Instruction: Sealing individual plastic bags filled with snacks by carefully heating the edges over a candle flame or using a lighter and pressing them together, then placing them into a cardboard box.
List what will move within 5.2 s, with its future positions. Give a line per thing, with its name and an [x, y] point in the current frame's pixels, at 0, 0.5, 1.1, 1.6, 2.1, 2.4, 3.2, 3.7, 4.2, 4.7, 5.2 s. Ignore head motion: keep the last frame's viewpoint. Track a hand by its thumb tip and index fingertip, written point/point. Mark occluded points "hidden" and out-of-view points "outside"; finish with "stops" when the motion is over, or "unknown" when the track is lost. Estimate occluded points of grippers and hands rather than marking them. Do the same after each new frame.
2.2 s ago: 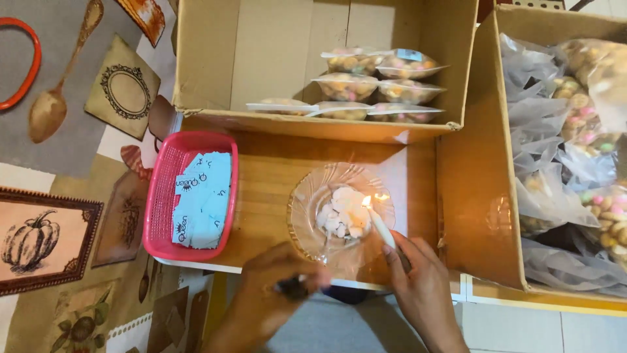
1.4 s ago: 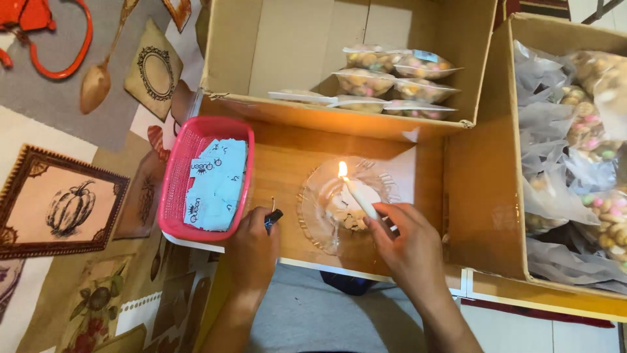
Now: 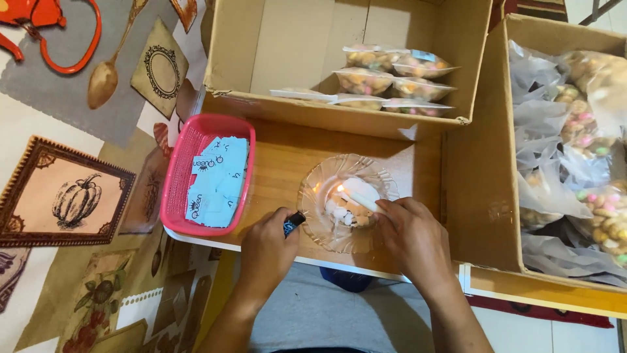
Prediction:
dark lighter: [292, 223] [313, 203] [324, 221] [326, 226] [284, 227] [284, 227] [289, 229] stops
left hand: [297, 225]/[294, 211] [313, 209]/[314, 202] [322, 229]/[324, 220] [325, 232]/[331, 220] [299, 212]/[299, 208] [298, 212]/[300, 208] [301, 215]/[302, 212] stops

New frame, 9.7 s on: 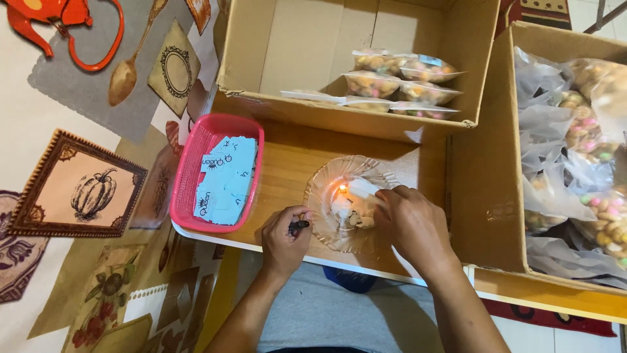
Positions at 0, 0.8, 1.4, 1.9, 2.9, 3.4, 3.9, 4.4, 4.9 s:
white candle: [374, 199] [372, 197] [353, 210] [350, 211] [359, 204] [359, 202] [360, 202] [362, 199] [371, 185]
dark lighter: [298, 227] [317, 243] [330, 268] [332, 269] [329, 257] [329, 256] [330, 255] [320, 252] [291, 225]
left hand: [309, 213]/[310, 211] [326, 238]/[328, 245] [339, 270]/[326, 267] [338, 273]/[323, 271] [335, 261]/[323, 257] [334, 259]/[323, 254] [337, 258]/[326, 250] [333, 260]/[317, 252] [296, 235]/[300, 226]
right hand: [377, 207]/[380, 203] [380, 207]/[384, 211] [353, 204]/[352, 211] [349, 206]/[349, 215] [360, 199]/[351, 205] [360, 197]/[353, 204] [360, 196]/[354, 202] [360, 199]/[357, 197] [375, 200]/[377, 190]

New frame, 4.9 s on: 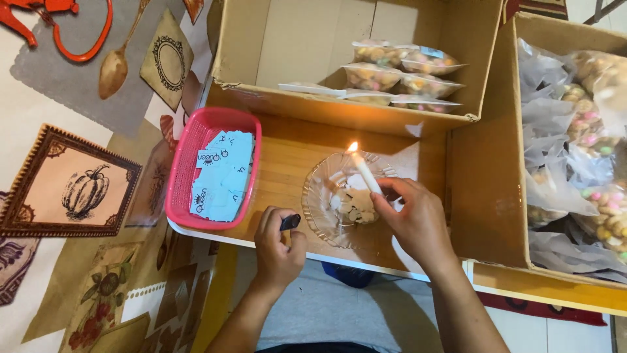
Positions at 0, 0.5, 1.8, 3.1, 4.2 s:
white candle: [370, 181] [373, 190] [374, 183] [373, 182] [342, 168]
right hand: [374, 197]/[376, 187] [387, 202]/[387, 197] [389, 199]/[388, 191] [386, 196]/[386, 187] [339, 173]/[341, 160]

